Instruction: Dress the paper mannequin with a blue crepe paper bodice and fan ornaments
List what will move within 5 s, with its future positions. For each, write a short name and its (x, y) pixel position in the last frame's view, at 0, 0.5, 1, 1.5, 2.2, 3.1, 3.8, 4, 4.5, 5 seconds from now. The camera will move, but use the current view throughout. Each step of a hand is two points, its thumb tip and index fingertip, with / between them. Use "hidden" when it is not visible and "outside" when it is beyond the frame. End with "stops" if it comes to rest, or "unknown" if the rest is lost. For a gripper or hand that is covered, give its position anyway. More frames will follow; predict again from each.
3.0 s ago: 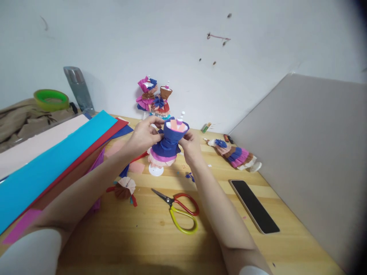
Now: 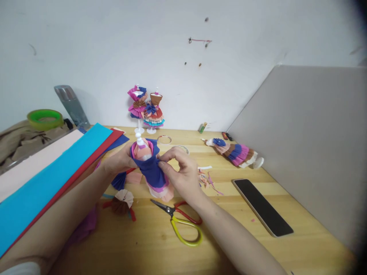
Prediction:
mannequin with blue bodice and pink skirt: (150, 166) (155, 166) (158, 162) (157, 161) (156, 158) (157, 159) (158, 159) (158, 159) (161, 159) (162, 160)
left hand: (151, 167)/(152, 155) (158, 157)/(158, 143) (162, 162)/(166, 150) (160, 154)/(160, 151) (157, 152)/(158, 152) (159, 153)/(161, 152) (162, 156)/(162, 152) (162, 155)/(162, 153) (163, 157)/(163, 152) (166, 163)/(162, 155)
right hand: (160, 161)/(161, 165) (164, 160)/(162, 163) (164, 154)/(162, 158) (166, 156)/(168, 139) (173, 153)/(171, 158) (166, 157)/(164, 159) (165, 157)/(167, 159) (165, 157)/(168, 159) (165, 158)/(165, 159) (166, 159)/(164, 160)

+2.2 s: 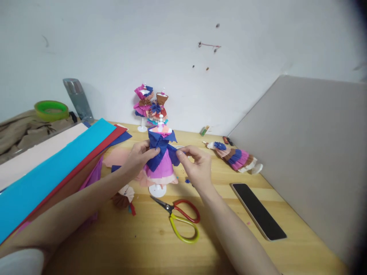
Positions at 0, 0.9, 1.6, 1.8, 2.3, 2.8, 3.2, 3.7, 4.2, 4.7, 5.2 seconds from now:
mannequin with blue bodice and pink skirt: (161, 156) (162, 157) (162, 157) (163, 157) (165, 157) (166, 158) (166, 156) (162, 151) (158, 150) (148, 141) (148, 143)
left hand: (162, 150)/(162, 150) (164, 151)/(166, 151) (167, 155)/(166, 151) (167, 154)/(166, 152) (167, 155)/(167, 151) (170, 161)/(167, 154) (163, 162)/(163, 160) unknown
right hand: (178, 152)/(175, 157) (171, 156)/(169, 158) (170, 155)/(171, 158) (170, 155)/(172, 157) (170, 157)/(170, 157) (171, 158)/(169, 158) (174, 161)/(166, 158) (174, 163)/(160, 149) (172, 159)/(162, 153) (187, 149)/(184, 142) (183, 153)/(180, 151)

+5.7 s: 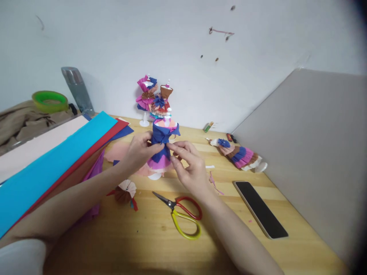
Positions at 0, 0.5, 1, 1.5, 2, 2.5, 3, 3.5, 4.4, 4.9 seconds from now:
mannequin with blue bodice and pink skirt: (161, 146) (171, 147) (179, 146) (172, 147) (172, 149) stops
white tape roll: (184, 148) (184, 148) hidden hidden hidden hidden hidden hidden (186, 151) (232, 147)
left hand: (164, 144)/(164, 143) (166, 155)/(176, 145) (167, 147)/(172, 138) (167, 145)/(167, 147) (167, 145)/(166, 150) (169, 148)/(168, 150) (169, 150)/(169, 148) (169, 154)/(170, 151) (146, 138)/(144, 141) (166, 168)/(184, 155)
right hand: (174, 155)/(164, 146) (174, 152)/(173, 143) (186, 144)/(182, 140) (181, 147)/(171, 144) (175, 151)/(170, 152) (175, 154)/(169, 147) (172, 152)/(170, 145) (184, 153)/(176, 144) (186, 155)/(183, 157) (228, 169)/(229, 164)

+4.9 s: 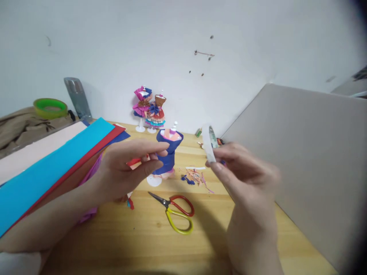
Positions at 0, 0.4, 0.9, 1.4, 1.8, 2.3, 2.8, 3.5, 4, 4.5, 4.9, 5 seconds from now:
white tape roll: (209, 144) (189, 161) (187, 172) (163, 200) (168, 200) (172, 197) (178, 202) stops
scissors with red and yellow handles: (168, 205) (168, 205) (168, 205) (168, 205) (168, 205) (191, 232) (193, 240) (195, 237) (193, 234) (188, 239) (189, 232) (188, 232)
left hand: (159, 160)/(172, 149) (165, 181)/(179, 174) (168, 190)/(172, 189) (155, 211)/(148, 215) (162, 205)/(154, 206) (168, 205)/(157, 205) (174, 210)/(163, 212) (177, 222)/(165, 220) (176, 221)/(165, 220) stops
right hand: (207, 161)/(207, 156) (188, 185)/(180, 175) (190, 196)/(181, 182) (164, 203)/(160, 195) (183, 203)/(178, 197) (201, 245)/(193, 226) (218, 248)/(185, 245) (213, 241)/(188, 242) (192, 247)/(188, 241) (182, 253)/(187, 246) (195, 243)/(183, 239) (194, 243)/(182, 239)

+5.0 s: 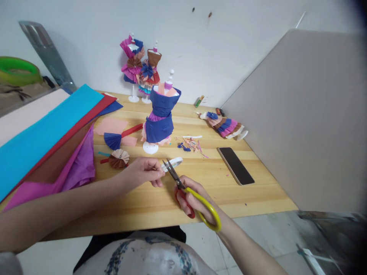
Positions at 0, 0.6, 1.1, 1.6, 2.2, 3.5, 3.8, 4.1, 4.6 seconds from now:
mannequin with blue bodice and pink skirt: (160, 117) (160, 117) (160, 117) (160, 117) (160, 117) (156, 125) (151, 153) (150, 155) (169, 131)
white tape roll: (173, 163) (168, 160) (166, 168) (163, 170) stops
scissors with red and yellow handles: (181, 186) (185, 188) (189, 176) (183, 168) (176, 157) stops
small strip of white tape: hidden (159, 163) (158, 162) (157, 161) (160, 157) (96, 115) (113, 123) (127, 128) (134, 131)
left hand: (169, 176)/(161, 178) (162, 174)/(156, 175) (157, 180)/(153, 187) (160, 164)/(154, 168) (156, 161)/(152, 167) (102, 119)/(97, 128) (114, 130)/(108, 138) (126, 134)/(119, 139) (138, 136)/(131, 142)
right hand: (186, 193)/(176, 192) (179, 199)/(184, 194) (192, 181)/(192, 175) (188, 174)/(185, 166) (170, 159)/(167, 148) (155, 144)/(157, 140) (177, 168)/(180, 176) (174, 172)/(176, 180) (185, 160)/(194, 171)

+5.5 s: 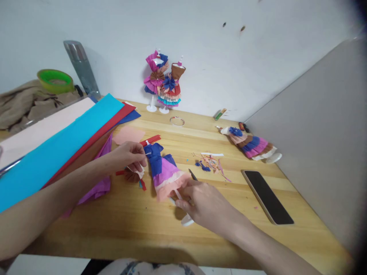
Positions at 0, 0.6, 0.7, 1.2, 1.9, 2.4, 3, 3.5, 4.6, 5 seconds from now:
mannequin with blue bodice and pink skirt: (165, 173) (169, 174) (169, 174) (169, 174) (169, 174) (169, 174) (169, 175) (169, 177) stops
small strip of white tape: (148, 154) (160, 151) (162, 151) (173, 147) (170, 153) (160, 161) (160, 162) hidden hidden hidden
left hand: (153, 161)/(144, 160) (162, 156)/(154, 157) (163, 155)/(157, 157) (157, 151)/(162, 149) (152, 157)/(156, 165) (149, 159)/(151, 167) (149, 157)/(155, 159) (149, 164)/(156, 167) (151, 170)/(157, 169) (150, 170)/(157, 169)
right hand: (180, 198)/(182, 205) (165, 154)/(165, 157) (164, 150)/(166, 156) (177, 146)/(181, 151) (172, 152)/(177, 156) (166, 157)/(165, 161) (165, 159)/(165, 163) (166, 158)/(167, 163) (163, 160)/(163, 161) (169, 153)/(171, 153)

